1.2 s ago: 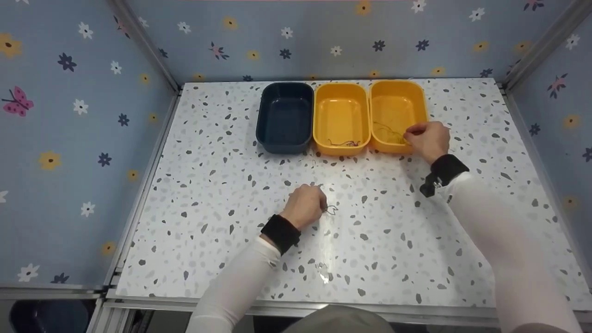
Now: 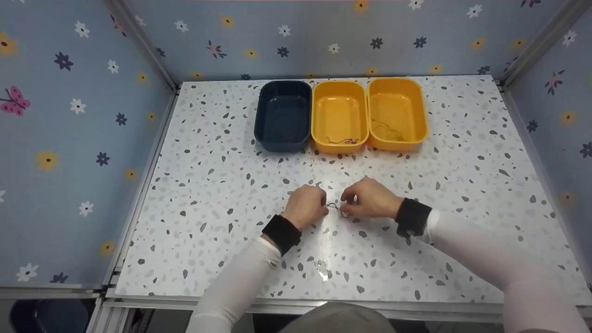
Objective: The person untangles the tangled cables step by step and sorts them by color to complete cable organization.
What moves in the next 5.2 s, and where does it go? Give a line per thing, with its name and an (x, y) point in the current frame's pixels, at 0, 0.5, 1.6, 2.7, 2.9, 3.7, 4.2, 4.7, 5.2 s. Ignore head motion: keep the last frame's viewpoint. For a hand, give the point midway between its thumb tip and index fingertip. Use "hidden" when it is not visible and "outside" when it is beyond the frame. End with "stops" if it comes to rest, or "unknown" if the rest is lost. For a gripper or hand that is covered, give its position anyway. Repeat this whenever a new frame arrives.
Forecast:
black thin cable: (334, 205) (330, 208) (344, 196) (325, 140) (319, 126) hidden hidden hidden hidden
left hand: (318, 204) (317, 204) (324, 202) (304, 211) (304, 212) (308, 215) (305, 210) (305, 209) (295, 214)
right hand: (334, 204) (326, 208) (346, 196) (326, 143) (318, 130) (300, 113) (299, 118) (295, 119) (307, 129)

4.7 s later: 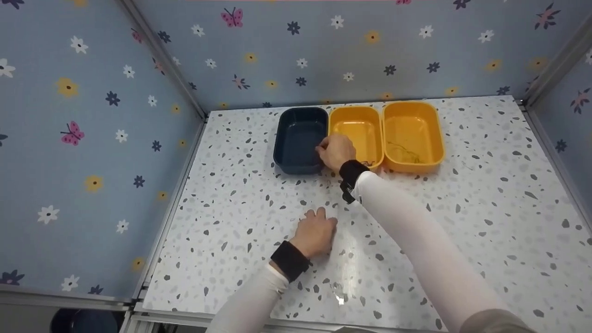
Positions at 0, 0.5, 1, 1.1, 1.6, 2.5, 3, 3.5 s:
purple thin cable: hidden hidden (323, 233) (327, 232) (336, 223) (345, 205) (357, 166) hidden
left hand: (322, 231) (312, 235) (312, 231) (316, 229) (328, 224) (337, 210) (339, 211) unknown
right hand: (312, 144) (323, 152) (326, 191) (326, 200) (330, 222) (340, 200) (349, 165) unknown

